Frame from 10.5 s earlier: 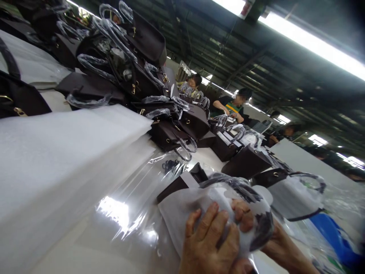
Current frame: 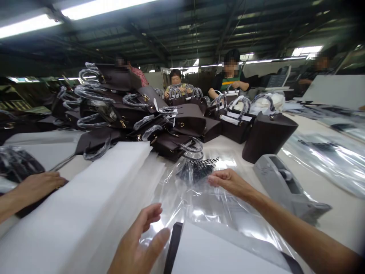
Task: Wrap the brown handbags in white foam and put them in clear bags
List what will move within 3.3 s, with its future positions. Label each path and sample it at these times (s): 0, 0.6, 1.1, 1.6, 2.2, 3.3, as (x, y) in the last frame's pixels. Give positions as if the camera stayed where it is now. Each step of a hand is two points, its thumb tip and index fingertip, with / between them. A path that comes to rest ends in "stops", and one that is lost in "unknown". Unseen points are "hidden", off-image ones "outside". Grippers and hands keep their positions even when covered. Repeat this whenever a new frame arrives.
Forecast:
clear plastic bag with black lettering: (200, 198) (201, 193) (207, 190) (205, 188) (206, 190) (212, 191)
left hand: (173, 216)/(161, 200) (192, 195)/(188, 201) (212, 192)/(207, 200) (199, 188)/(196, 192) (188, 193)/(189, 193) (207, 215)/(204, 212)
right hand: (209, 179)/(211, 187) (225, 202)/(229, 209) (215, 196)/(228, 201) (219, 199)/(224, 200) (232, 200)/(234, 203) (248, 182)/(256, 189)

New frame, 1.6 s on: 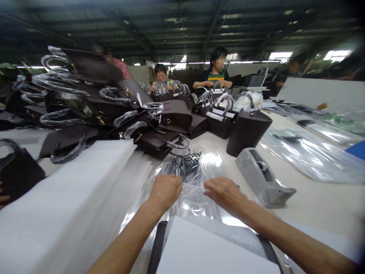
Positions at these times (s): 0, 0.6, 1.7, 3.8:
left hand: (185, 184)/(182, 188) (174, 191)/(175, 190) (193, 210)/(190, 208) (185, 182)/(181, 169)
right hand: (204, 194)/(209, 194) (217, 193)/(218, 196) (230, 175)/(237, 181) (180, 194)/(178, 169)

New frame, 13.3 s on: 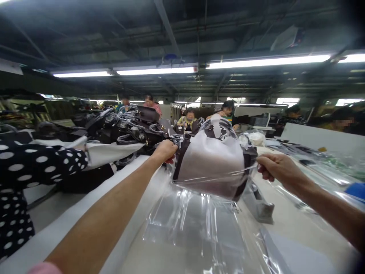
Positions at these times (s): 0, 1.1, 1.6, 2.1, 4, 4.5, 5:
brown handbag wrapped in white foam: (212, 164) (220, 218) (251, 169) (254, 182) (205, 225) (200, 223) (208, 166)
white and brown cardboard sheet: hidden hidden hidden hidden hidden (220, 198) (242, 142)
clear plastic bag with black lettering: (210, 174) (217, 242) (229, 203) (235, 204) (197, 239) (207, 226) (209, 186)
left hand: (180, 152)/(177, 156) (176, 217)/(172, 226) (191, 160)/(188, 166) (190, 160)/(188, 164) (190, 192)/(189, 191) (186, 189)/(183, 190) unknown
right hand: (256, 163)/(261, 171) (220, 177)/(219, 173) (249, 114)/(257, 112) (248, 127)/(257, 131) (211, 186)/(206, 181) (252, 244)/(250, 248) (276, 181)/(270, 181)

